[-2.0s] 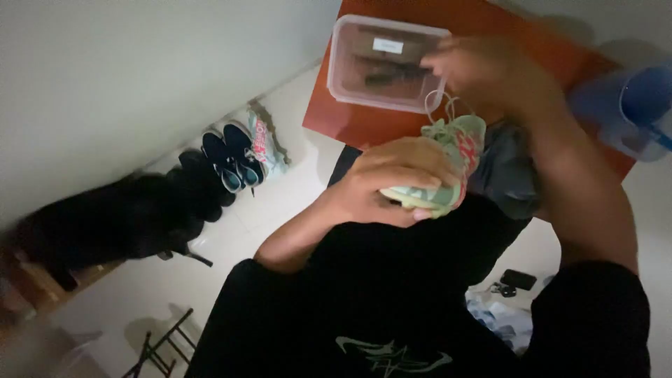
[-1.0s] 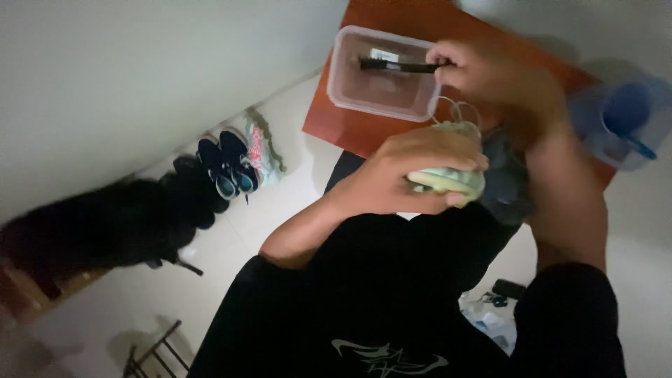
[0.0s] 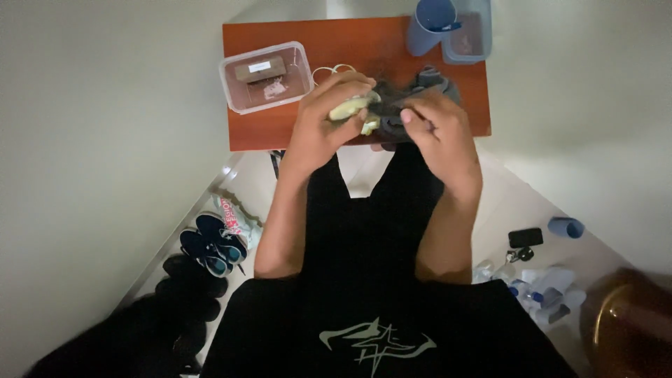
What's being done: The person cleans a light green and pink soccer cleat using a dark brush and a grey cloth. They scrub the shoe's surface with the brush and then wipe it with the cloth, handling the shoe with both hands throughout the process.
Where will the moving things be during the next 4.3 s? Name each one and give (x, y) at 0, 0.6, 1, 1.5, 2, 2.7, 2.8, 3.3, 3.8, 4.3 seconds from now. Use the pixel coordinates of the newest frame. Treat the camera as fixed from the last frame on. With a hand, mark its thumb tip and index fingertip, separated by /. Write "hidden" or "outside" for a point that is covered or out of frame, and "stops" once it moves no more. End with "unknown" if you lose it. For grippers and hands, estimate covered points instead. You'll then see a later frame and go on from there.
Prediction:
light green and pink soccer cleat: (353, 106) (365, 109) (364, 104) (359, 100) (358, 104) (362, 104) (366, 103) (362, 98) (372, 97) (383, 101)
left hand: (367, 108)/(372, 86) (382, 115)/(390, 90) (383, 106)/(385, 84) (373, 104)/(373, 82) (376, 109)/(377, 87) (383, 111)/(385, 88) (386, 109)/(387, 88) (381, 100)/(383, 80) (392, 107)/(394, 80) (397, 105)/(407, 86)
right hand: (405, 104)/(402, 109) (403, 101)/(409, 118) (406, 95)/(411, 118) (404, 95)/(416, 122) (397, 98)/(401, 118) (405, 97)/(410, 119) (404, 94)/(411, 122) (410, 93)/(418, 119) (412, 94)/(415, 115) (419, 95)/(414, 115)

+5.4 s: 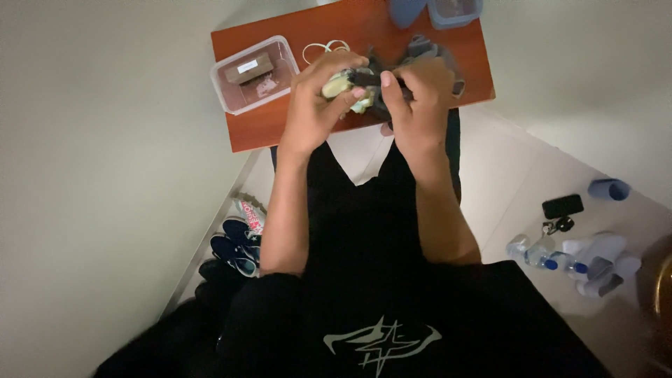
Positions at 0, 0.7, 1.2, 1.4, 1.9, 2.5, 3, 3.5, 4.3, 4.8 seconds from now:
light green and pink soccer cleat: (345, 85) (335, 84) (331, 83) (327, 81) (327, 82) (322, 82) (328, 82) (330, 81) (335, 79) (340, 81)
small black handled brush: (381, 80) (375, 79) (369, 79) (372, 81) (366, 83) (368, 86) (366, 82) (367, 83) (364, 85) (372, 84)
left hand: (366, 87)/(364, 64) (348, 83)/(344, 61) (344, 78)/(340, 57) (336, 74)/(333, 53) (333, 75)/(329, 53) (323, 73)/(320, 52) (345, 91)/(329, 57) (340, 85)/(337, 59) (337, 88)/(344, 55) (345, 86)/(351, 58)
right hand: (385, 70)/(398, 98) (380, 73)/(392, 95) (372, 76)/(382, 97) (375, 77)/(384, 100) (370, 79)/(380, 99) (369, 83)/(377, 100) (369, 82)/(380, 106) (371, 83)/(379, 102) (370, 85)/(379, 104) (380, 83)/(394, 111)

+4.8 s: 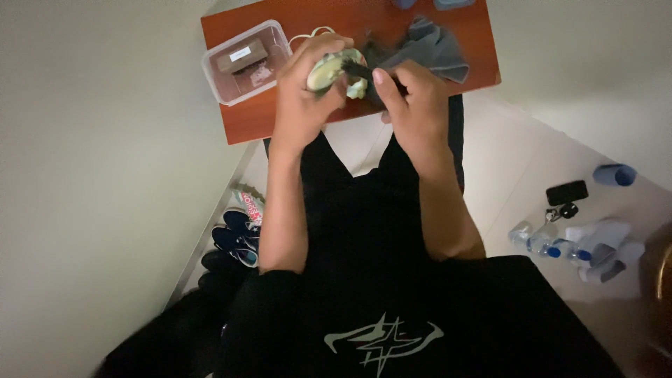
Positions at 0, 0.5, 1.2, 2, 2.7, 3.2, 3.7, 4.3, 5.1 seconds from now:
light green and pink soccer cleat: (336, 71) (327, 71) (315, 72) (337, 75) (352, 74) (353, 73) (348, 73) (345, 73) (331, 69)
small black handled brush: (371, 73) (368, 68) (360, 71) (376, 72) (391, 77) (381, 79) (384, 74) (377, 73) (374, 71)
left hand: (342, 76)/(348, 46) (332, 69)/(332, 42) (317, 64)/(306, 43) (344, 78)/(345, 54) (365, 80)/(368, 54) (365, 81)/(370, 55) (357, 78)/(362, 56) (356, 75)/(358, 51) (341, 68)/(333, 46)
right hand: (379, 72)/(395, 103) (371, 68)/(388, 95) (364, 72)/(371, 94) (383, 72)/(390, 94) (398, 71)/(410, 98) (389, 74)/(394, 99) (393, 71)/(403, 102) (386, 73)/(396, 104) (380, 69)/(383, 103)

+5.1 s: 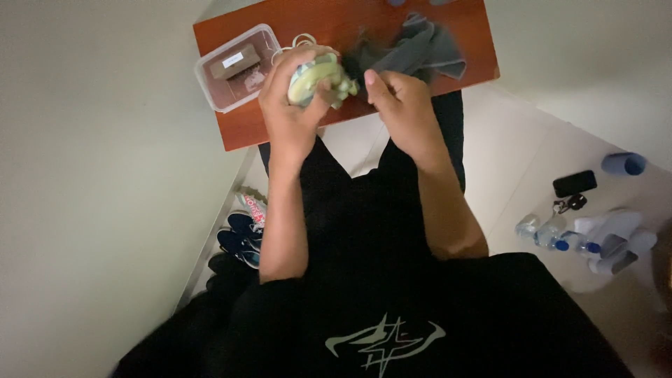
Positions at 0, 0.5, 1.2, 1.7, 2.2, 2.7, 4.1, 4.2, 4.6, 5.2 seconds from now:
light green and pink soccer cleat: (318, 78) (321, 80) (333, 82) (339, 79) (331, 79) (327, 80) (330, 75) (330, 73) (341, 73) (325, 76)
small black handled brush: (363, 76) (354, 82) (359, 82) (347, 98) (355, 86) (364, 82) (367, 73) (371, 73) (357, 85) (365, 72)
left hand: (328, 77)/(319, 55) (333, 83)/(328, 62) (352, 86)/(343, 62) (353, 87)/(343, 63) (344, 81)/(339, 60) (340, 80)/(333, 59) (342, 77)/(336, 55) (340, 77)/(334, 52) (356, 83)/(351, 51) (334, 80)/(327, 55)
right hand: (369, 74)/(375, 107) (358, 88)/(366, 122) (364, 89)/(379, 116) (354, 102)/(373, 128) (363, 86)/(360, 118) (371, 80)/(370, 114) (376, 71)/(379, 106) (378, 70)/(386, 106) (370, 78)/(375, 115) (370, 71)/(377, 100)

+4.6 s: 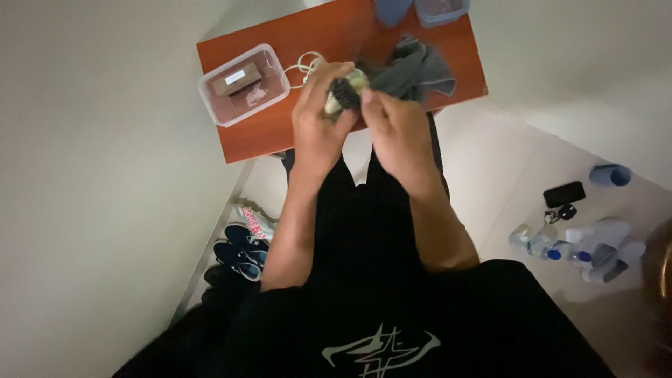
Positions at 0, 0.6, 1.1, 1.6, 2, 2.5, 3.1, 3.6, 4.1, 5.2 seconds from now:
light green and pink soccer cleat: (340, 87) (325, 90) (325, 94) (328, 98) (339, 93) (334, 90) (337, 90) (332, 89) (330, 91) (326, 96)
small black handled brush: (355, 99) (362, 87) (367, 94) (360, 105) (350, 113) (368, 88) (366, 88) (368, 85) (366, 87) (361, 97)
left hand: (354, 97)/(350, 68) (333, 94)/(327, 71) (336, 101)/(332, 78) (348, 107)/(344, 82) (348, 114)/(351, 78) (342, 94)/(342, 70) (344, 96)/(345, 67) (335, 92)/(337, 70) (338, 95)/(336, 75) (344, 102)/(341, 79)
right hand: (367, 92)/(372, 127) (367, 86)/(374, 113) (375, 88)/(374, 115) (367, 106)/(366, 125) (357, 116)/(378, 140) (376, 90)/(370, 110) (370, 95)/(373, 117) (376, 85)/(375, 112) (375, 86)/(371, 113) (370, 98)/(368, 121)

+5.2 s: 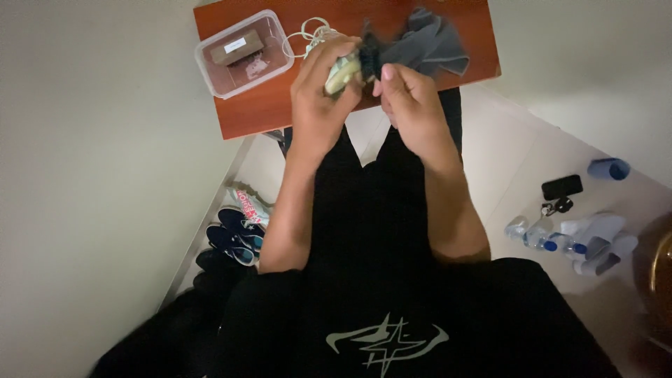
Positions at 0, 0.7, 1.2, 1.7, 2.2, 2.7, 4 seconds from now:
light green and pink soccer cleat: (339, 65) (345, 64) (342, 64) (347, 63) (345, 62) (335, 54) (331, 35)
small black handled brush: (376, 68) (368, 77) (383, 65) (355, 89) (389, 69) (382, 65) (390, 42)
left hand: (357, 73)/(357, 46) (357, 79)/(362, 49) (353, 73)/(350, 48) (360, 83)/(358, 53) (357, 78)/(354, 50) (351, 66)/(344, 44) (370, 43)/(359, 9)
right hand: (386, 69)/(381, 97) (378, 81)/(378, 108) (391, 61)/(392, 94) (363, 95)/(376, 118) (398, 65)/(394, 95) (390, 59)/(386, 91) (396, 39)/(393, 71)

